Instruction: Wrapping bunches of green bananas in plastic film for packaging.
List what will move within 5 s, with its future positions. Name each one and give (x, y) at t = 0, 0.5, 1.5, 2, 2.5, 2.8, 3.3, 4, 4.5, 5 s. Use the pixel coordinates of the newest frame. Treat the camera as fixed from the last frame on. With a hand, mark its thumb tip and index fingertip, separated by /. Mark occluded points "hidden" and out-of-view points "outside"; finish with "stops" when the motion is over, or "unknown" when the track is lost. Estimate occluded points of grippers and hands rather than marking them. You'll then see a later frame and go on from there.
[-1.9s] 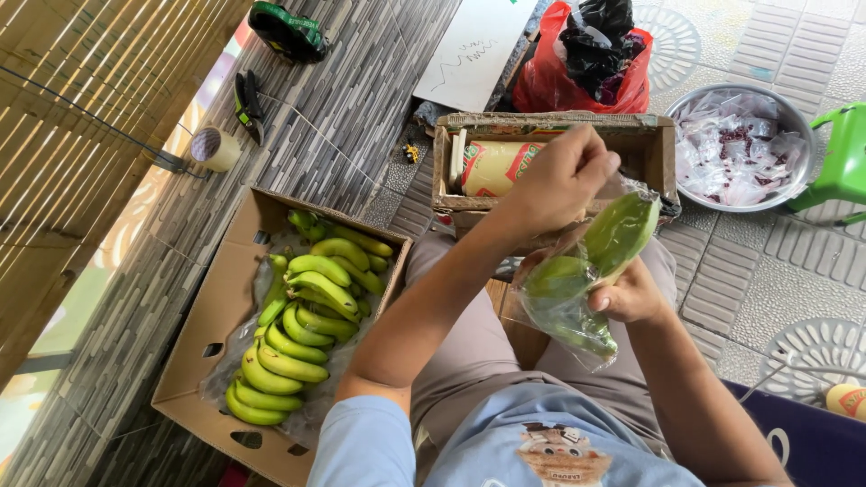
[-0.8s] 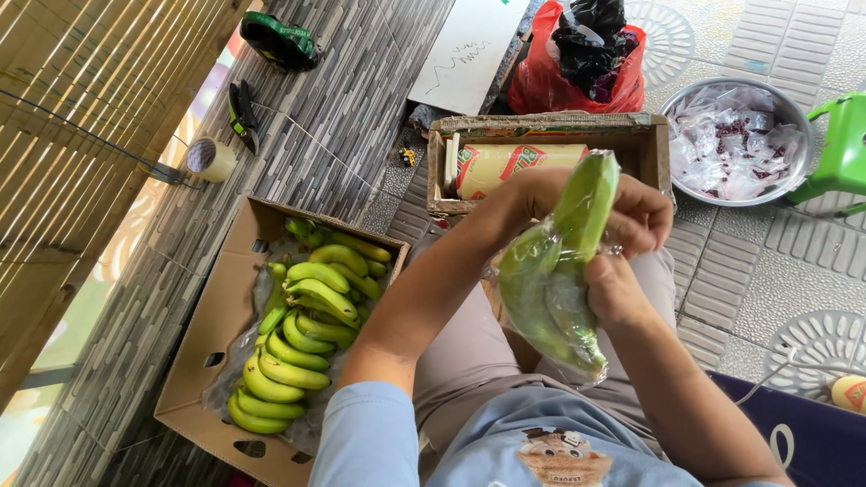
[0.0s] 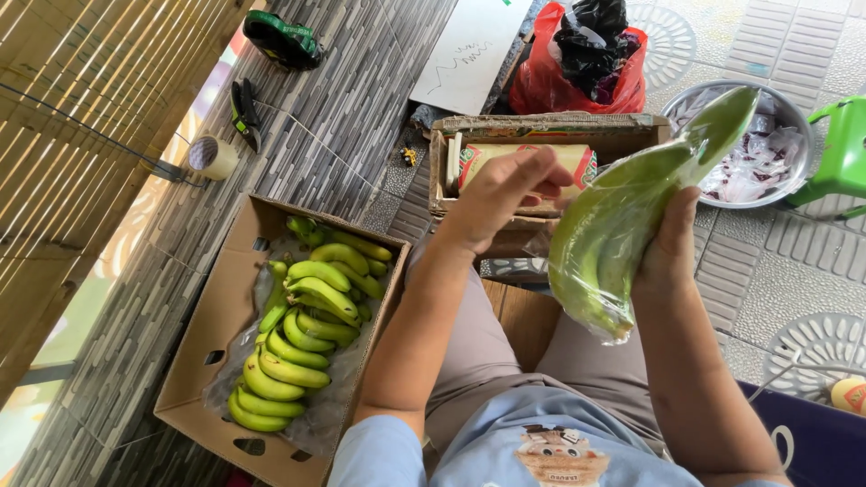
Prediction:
plastic-wrapped bunch of green bananas: (631, 210) (623, 214) (623, 208) (652, 184) (679, 186) (739, 171) (684, 158) (686, 130) (700, 153) (683, 165)
left hand: (557, 150)/(577, 181) (562, 146)/(560, 162) (605, 154)/(592, 164) (571, 163)/(567, 187) (527, 144)/(527, 157) (581, 155)/(560, 181) (610, 166)/(615, 137) (596, 188)/(586, 145) (622, 187)/(602, 173) (543, 168)/(539, 171)
right hand: (703, 176)/(621, 171) (685, 192)/(625, 174) (692, 178)/(636, 179) (742, 164)/(665, 132) (776, 184)/(695, 143) (847, 165)/(796, 118) (773, 138)/(705, 109) (754, 129)/(703, 91) (742, 136)/(691, 116) (697, 152)/(658, 132)

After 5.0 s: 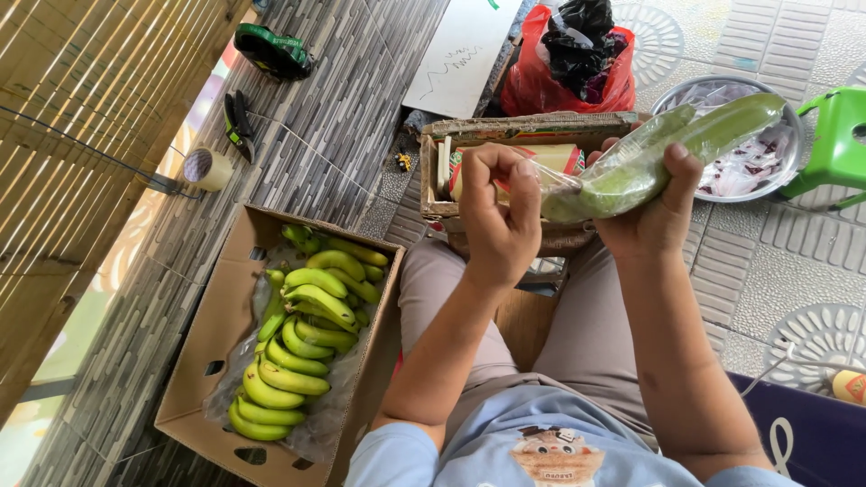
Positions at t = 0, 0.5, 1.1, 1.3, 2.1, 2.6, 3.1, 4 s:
plastic-wrapped bunch of green bananas: (660, 160) (672, 165) (641, 172) (620, 179) (614, 174) (640, 180) (644, 170) (528, 186)
left hand: (522, 167)/(519, 170) (567, 182)/(560, 184) (553, 221)/(547, 216) (560, 223)/(549, 188) (513, 268)/(513, 251) (506, 244)/(497, 256) (502, 236)/(494, 237) (420, 254)/(451, 220)
right hand: (675, 146)/(639, 128) (689, 169)/(649, 125) (660, 182)/(617, 114) (641, 201)/(595, 116) (618, 189)/(580, 115) (651, 205)/(623, 108) (655, 185)/(656, 106) (521, 195)/(524, 177)

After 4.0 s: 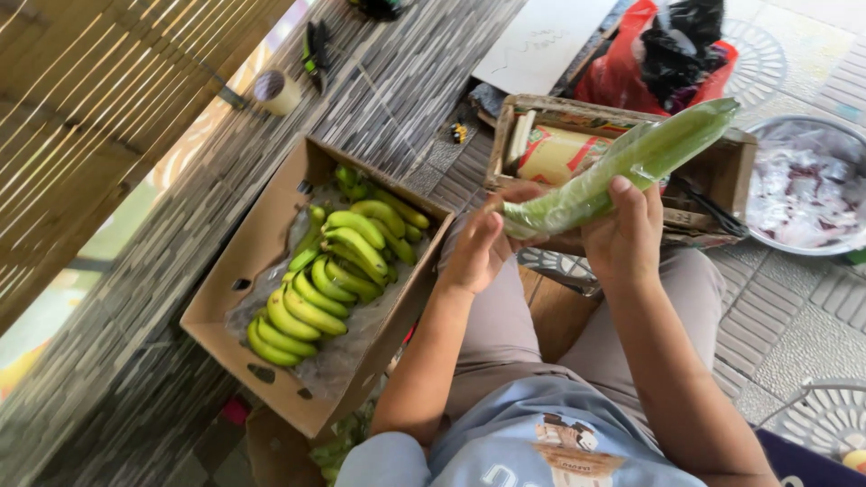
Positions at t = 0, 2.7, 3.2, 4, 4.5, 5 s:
plastic-wrapped bunch of green bananas: (620, 173) (336, 466) (345, 467) (345, 467) hidden hidden
left hand: (499, 214)/(530, 189) (366, 461)/outside outside outside (365, 243)/(344, 252) (390, 224)/(357, 247)

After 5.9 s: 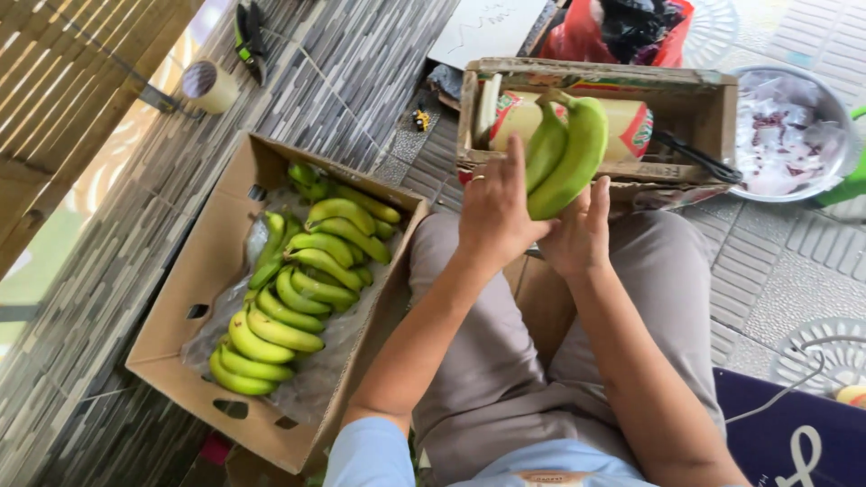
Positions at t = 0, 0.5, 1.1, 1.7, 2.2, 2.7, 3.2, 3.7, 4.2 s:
pair of green bananas: (564, 153) (712, 161) (706, 172) (683, 124) (716, 95) (711, 103) (716, 102) (711, 120) (675, 107)
roll of plastic cling film: (570, 129) (572, 126) (573, 128) (572, 122) (585, 120) (577, 121) (587, 113) (590, 123) (578, 121)
left hand: (550, 228)/(514, 135) (561, 146)/(554, 141) (508, 124)/(503, 131) (502, 124)/(497, 119) (511, 100)/(515, 109) (637, 127)/(635, 131) (649, 103)/(646, 113) (638, 93)/(628, 104) (629, 93)/(628, 98)
right hand: (605, 175)/(561, 147) (766, 170)/(700, 138) (760, 172)/(684, 147) (729, 107)/(679, 108) (754, 82)/(702, 86) (750, 93)/(697, 96) (757, 90)/(699, 97) (736, 118)/(695, 107) (683, 105)/(668, 105)

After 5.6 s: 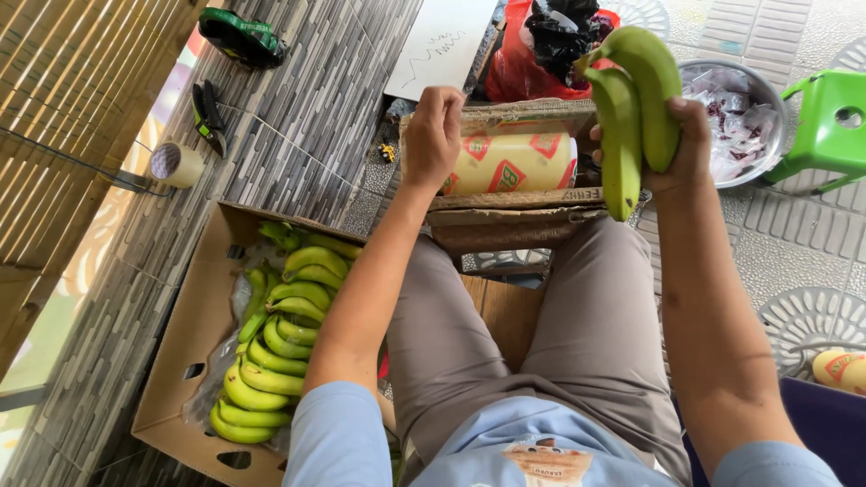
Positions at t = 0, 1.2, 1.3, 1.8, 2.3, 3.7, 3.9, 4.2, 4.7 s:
pair of green bananas: (636, 111) (570, 182) (541, 183) (524, 173) (526, 164) (522, 171) stops
left hand: (456, 101)/(456, 105) (561, 70)/(557, 95) (563, 68)/(553, 94) (557, 98)/(526, 121) (544, 207)/(549, 204) unknown
right hand: (672, 105)/(613, 87) (605, 156)/(555, 164) (569, 162)/(525, 173) (545, 154)/(509, 162) (558, 146)/(545, 156) (537, 151)/(536, 160) (537, 153)/(535, 162) stops

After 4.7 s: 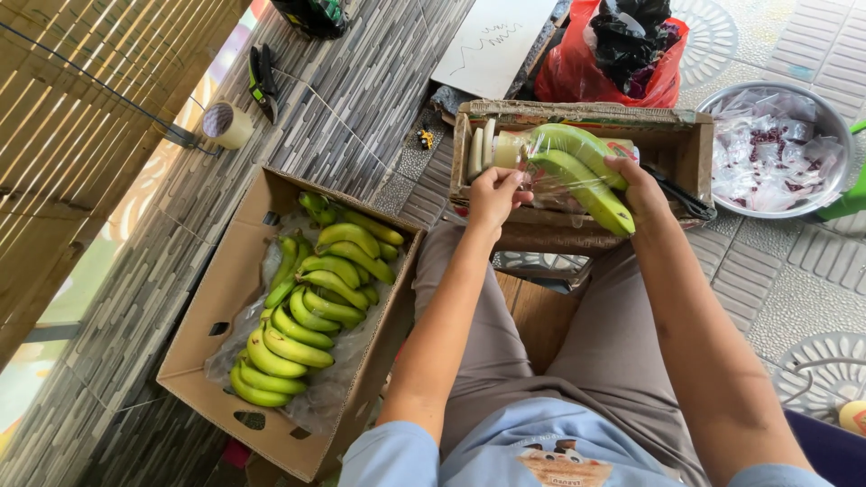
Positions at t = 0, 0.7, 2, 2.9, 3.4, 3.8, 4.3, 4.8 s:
pair of green bananas: (582, 172) (585, 173) (577, 170) (563, 164) (563, 164) (561, 169) (557, 171) (563, 165)
left hand: (520, 174)/(520, 174) (523, 162)/(522, 159) (555, 128)/(514, 145) (529, 156)/(493, 125) (526, 144)/(525, 141) (527, 172)/(517, 149) (516, 193)/(516, 148) (544, 126)/(495, 138)
right hand: (604, 156)/(596, 166) (607, 153)/(595, 155) (579, 196)/(592, 152) (612, 165)/(582, 176) (600, 175)/(584, 176) (585, 181)/(582, 173) (599, 144)/(582, 167) (581, 165)/(593, 154)

